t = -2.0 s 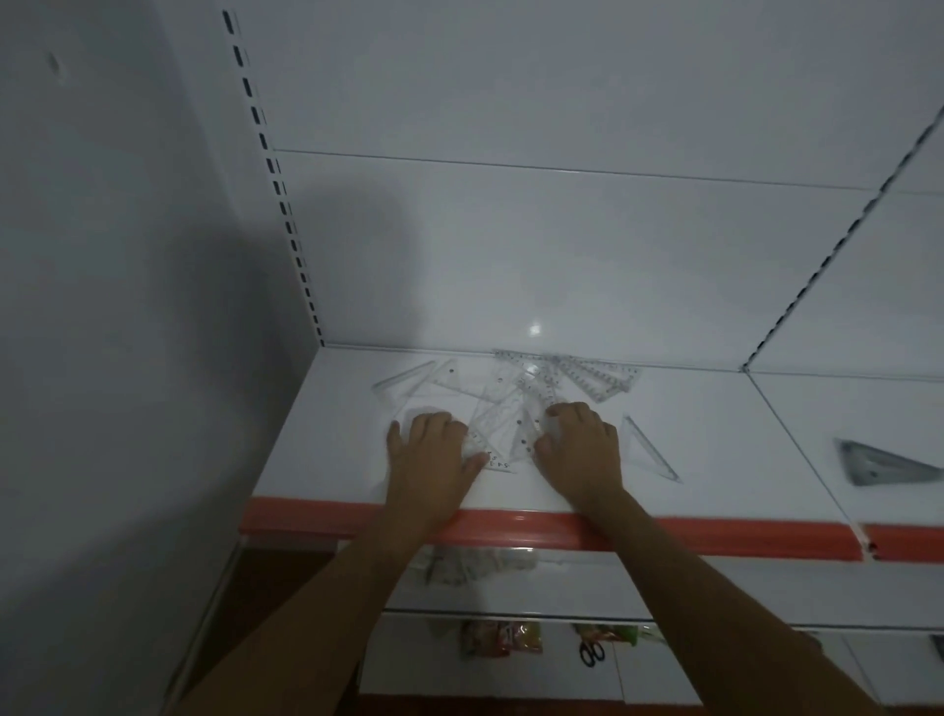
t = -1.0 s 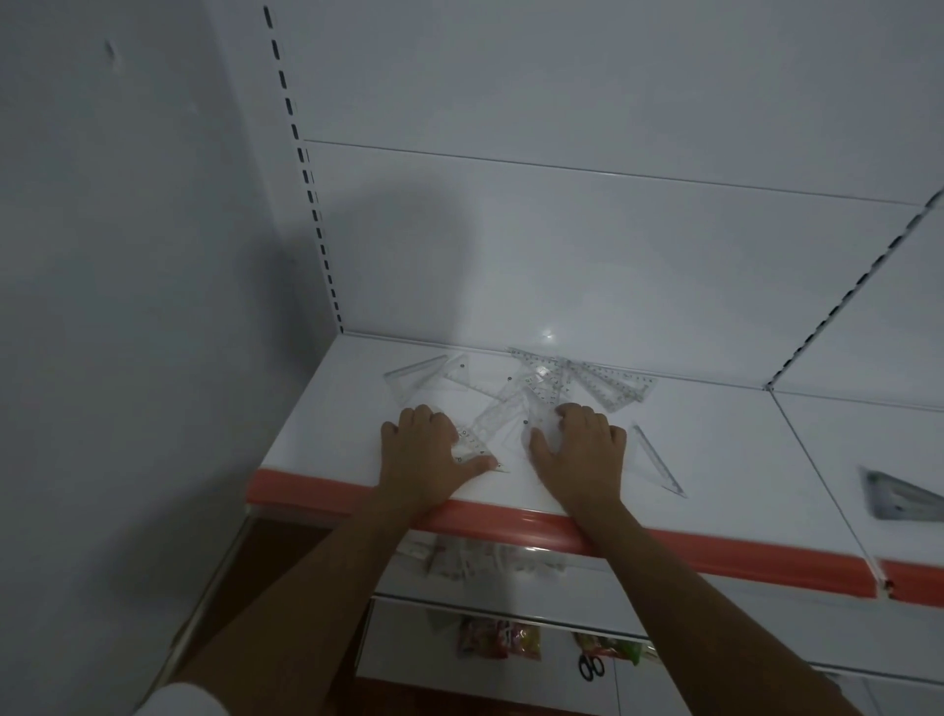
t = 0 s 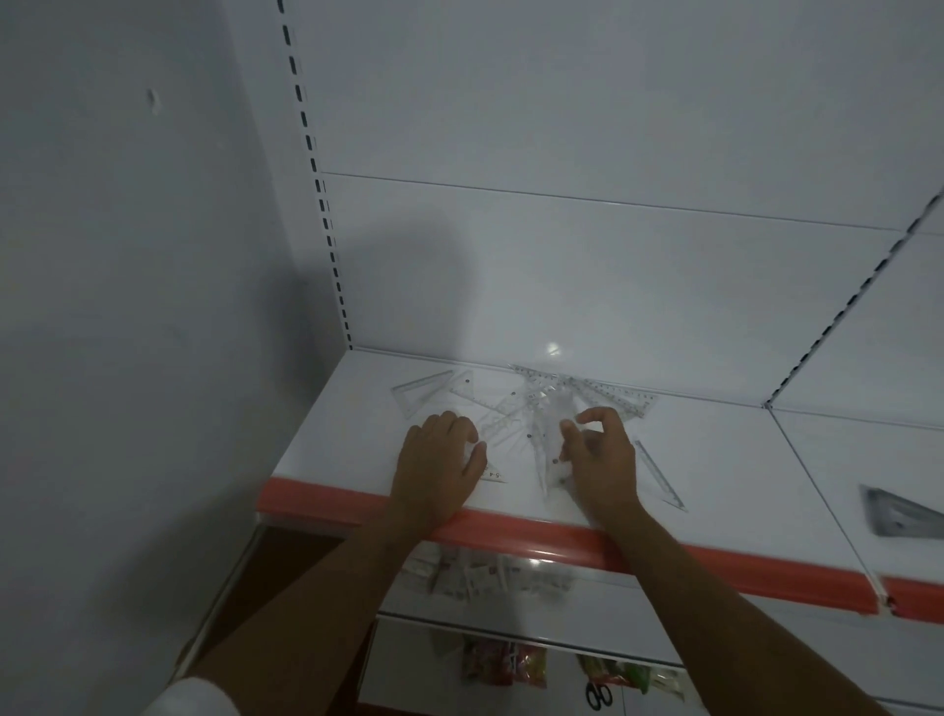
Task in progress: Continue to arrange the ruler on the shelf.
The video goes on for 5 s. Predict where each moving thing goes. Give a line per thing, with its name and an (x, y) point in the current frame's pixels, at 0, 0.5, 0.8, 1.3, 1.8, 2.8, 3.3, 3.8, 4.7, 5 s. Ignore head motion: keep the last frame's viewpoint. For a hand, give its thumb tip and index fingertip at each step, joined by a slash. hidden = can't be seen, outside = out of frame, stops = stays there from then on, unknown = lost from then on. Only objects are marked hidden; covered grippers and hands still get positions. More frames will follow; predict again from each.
clear long set square: (550, 438) (596, 440) (676, 452) outside outside outside outside outside outside outside
clear isosceles set square: hidden (558, 425) (600, 427) (793, 477) outside outside outside outside outside outside
left hand: (479, 442)/(469, 444) (569, 453)/(554, 453) (619, 461)/(601, 459) (770, 489)/(760, 497) outside outside (908, 505)/(891, 489) (929, 536)/(913, 509) (940, 519)/(922, 505) outside
right hand: (566, 421)/(575, 422) (590, 426)/(600, 439) (659, 458)/(657, 420) (916, 525)/(912, 532) outside outside outside outside/(935, 503) outside outside

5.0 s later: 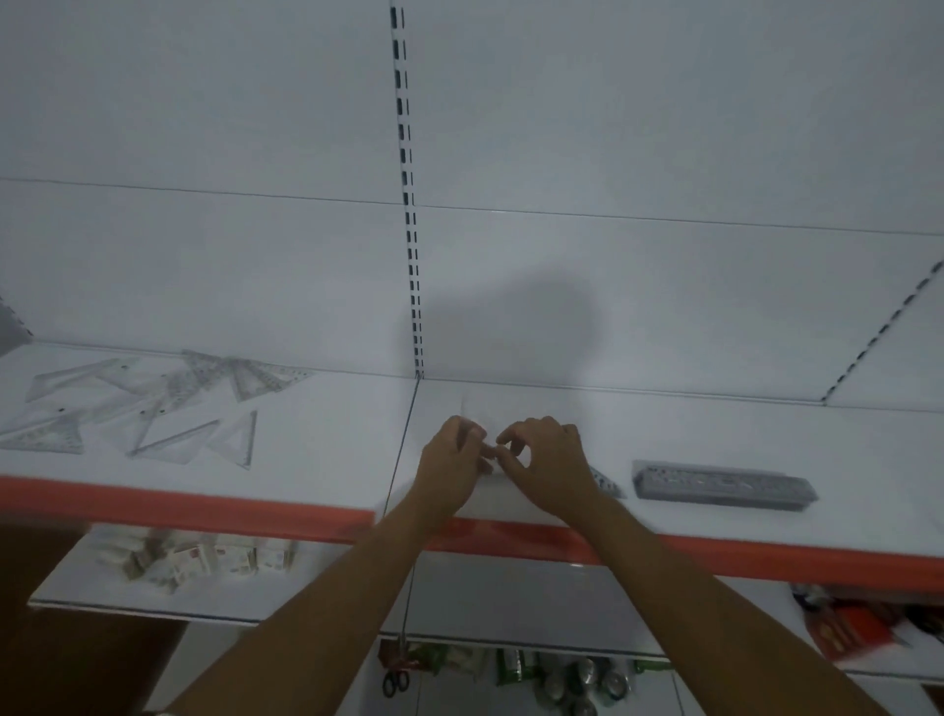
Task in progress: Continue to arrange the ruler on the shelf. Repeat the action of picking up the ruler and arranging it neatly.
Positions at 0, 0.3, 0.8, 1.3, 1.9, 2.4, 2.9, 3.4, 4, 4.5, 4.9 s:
clear isosceles set square: (469, 424) (547, 440) (589, 444) (569, 474) (569, 475) (576, 476) (554, 487) hidden hidden hidden hidden
left hand: (473, 430)/(482, 437) (532, 432)/(544, 433) (585, 450)/(588, 444) (541, 446)/(532, 439) (559, 485)/(539, 467) (557, 483)/(534, 469) (443, 438)/(428, 439) outside outside outside (50, 431)/(53, 392)
right hand: (495, 442)/(499, 439) (531, 451)/(547, 412) (578, 464)/(596, 406) (584, 468)/(588, 430) (580, 486)/(583, 457) (595, 493)/(590, 452) (445, 412)/(452, 395) outside outside outside (122, 385)/(157, 363)

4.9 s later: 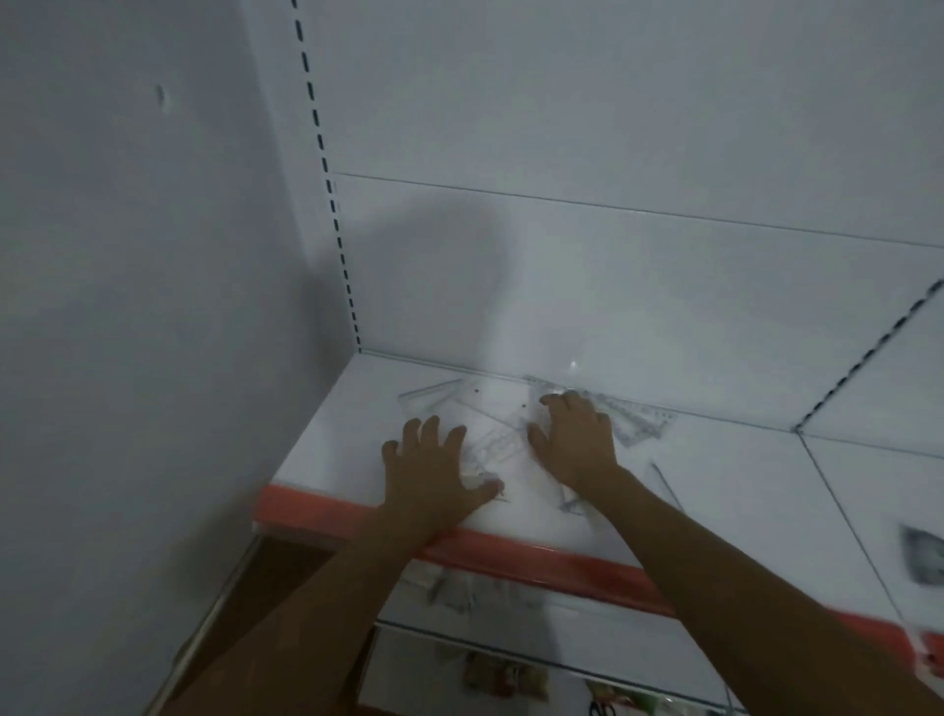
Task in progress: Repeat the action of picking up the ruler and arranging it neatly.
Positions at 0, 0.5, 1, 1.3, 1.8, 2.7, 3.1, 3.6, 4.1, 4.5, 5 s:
clear straight ruler: (494, 446) (494, 446) (494, 446) (494, 446) (500, 438) (495, 411) (498, 399) (489, 383) (491, 372) (600, 386) outside
clear set square with dark markings: (549, 394) (539, 426) (532, 438) (542, 441) (555, 435) (563, 426) (567, 419) (600, 398) (603, 399) (735, 446) outside
left hand: (502, 478)/(459, 423) (499, 473)/(460, 433) (503, 480)/(448, 450) (502, 480)/(445, 451) (487, 468)/(462, 458) (443, 446)/(446, 456) (450, 452)/(449, 454) (450, 453)/(447, 456) (459, 441)/(453, 445) (589, 460)/(582, 465) outside
right hand: (529, 422)/(543, 396) (551, 453)/(563, 448) (542, 461)/(556, 434) (540, 468)/(563, 436) (560, 448)/(571, 464) (540, 452)/(575, 439) (581, 438)/(574, 441) (601, 438)/(594, 396) (612, 412)/(612, 378) (743, 468)/(737, 436) outside

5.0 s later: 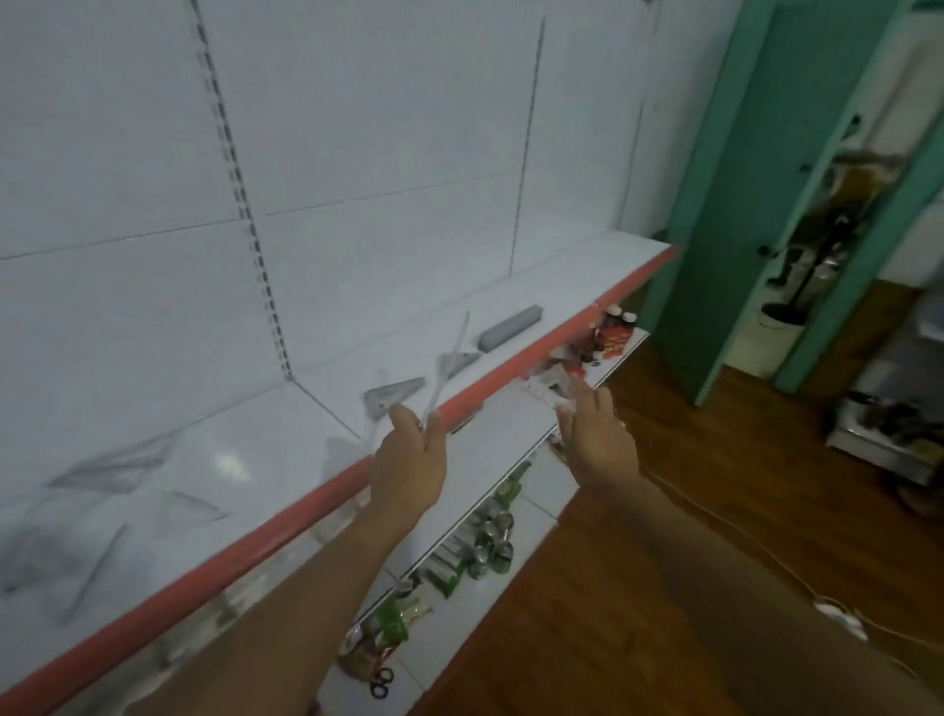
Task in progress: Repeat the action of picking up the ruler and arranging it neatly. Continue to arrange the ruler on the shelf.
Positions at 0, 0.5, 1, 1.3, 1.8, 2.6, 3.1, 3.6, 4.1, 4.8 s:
clear straight ruler: (447, 369) (579, 334) (503, 282) (422, 279) (360, 317) (364, 345) (381, 342) (384, 328) (425, 312) (518, 306)
clear set square with dark markings: (552, 384) (660, 349) (562, 286) (486, 280) (413, 350) (394, 384) (395, 383) (408, 378) stops
left hand: (435, 408)/(421, 426) (555, 374)/(558, 397) (495, 316)/(485, 325) (431, 313)/(418, 317) (359, 365)/(361, 379) (365, 392)/(377, 404) (378, 382)/(385, 400) (373, 377)/(372, 390) (420, 344)/(401, 334) (491, 323)/(479, 319)
right hand: (557, 399)/(570, 370) (674, 369)/(685, 338) (574, 313)/(577, 281) (497, 292)/(495, 276) (416, 358)/(400, 346) (398, 388)/(385, 382) (398, 392)/(384, 378) (399, 353)/(388, 345) (434, 326)/(424, 311) (529, 316)/(519, 304)

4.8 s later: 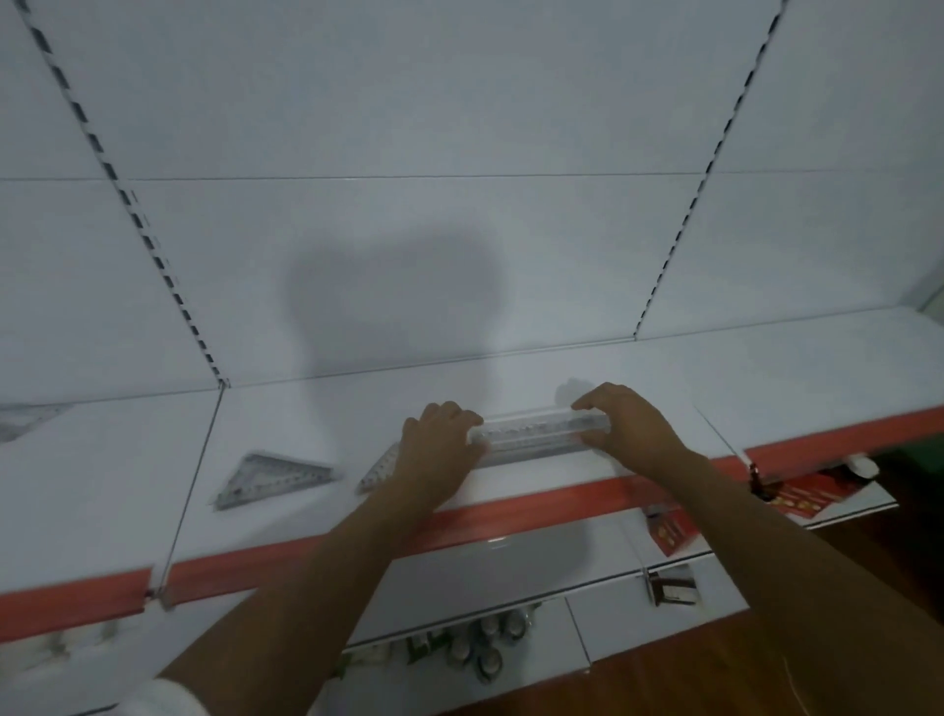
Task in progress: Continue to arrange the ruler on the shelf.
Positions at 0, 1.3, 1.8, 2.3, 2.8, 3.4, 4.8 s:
clear straight ruler: (538, 428) (548, 436) (548, 437) (539, 447) hidden hidden hidden
left hand: (486, 432)/(481, 413) (478, 461)/(479, 438) (482, 470)/(474, 438) (455, 411)/(417, 378) outside outside outside
right hand: (580, 439)/(575, 411) (588, 453)/(557, 405) (591, 451)/(560, 411) (418, 363)/(420, 347) outside outside outside

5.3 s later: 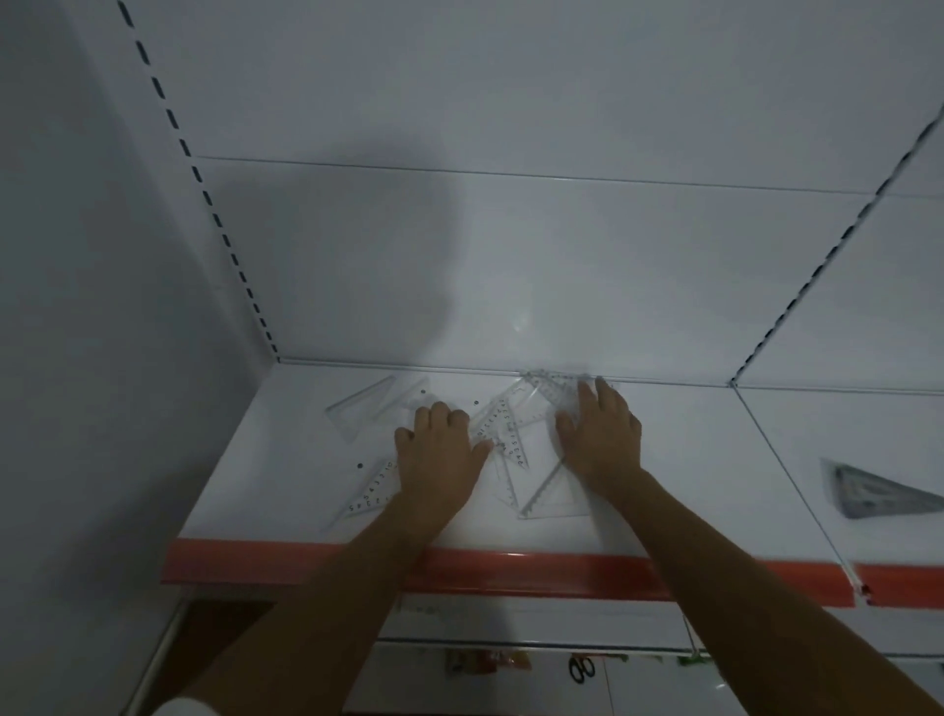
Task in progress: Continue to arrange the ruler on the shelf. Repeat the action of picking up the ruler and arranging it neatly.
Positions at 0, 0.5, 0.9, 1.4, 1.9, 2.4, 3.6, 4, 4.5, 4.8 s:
clear numbered set square: (561, 388) (558, 401) (549, 419) (543, 430) (539, 429) (547, 417) (644, 392) (929, 572) outside outside
small clear set square: hidden hidden hidden hidden (491, 430) (489, 426) (585, 353) (920, 474) outside outside
left hand: (489, 434)/(460, 414) (476, 432)/(461, 425) (490, 438)/(467, 432) (508, 450)/(487, 394) (492, 453)/(480, 430) (469, 441)/(466, 442) (569, 363)/(568, 368) outside/(911, 516) outside outside
right hand: (562, 410)/(583, 381) (553, 422)/(583, 394) (530, 439)/(549, 422) (530, 446)/(539, 424) (537, 443)/(538, 433) (569, 413)/(556, 403) (702, 386)/(664, 388) outside outside outside

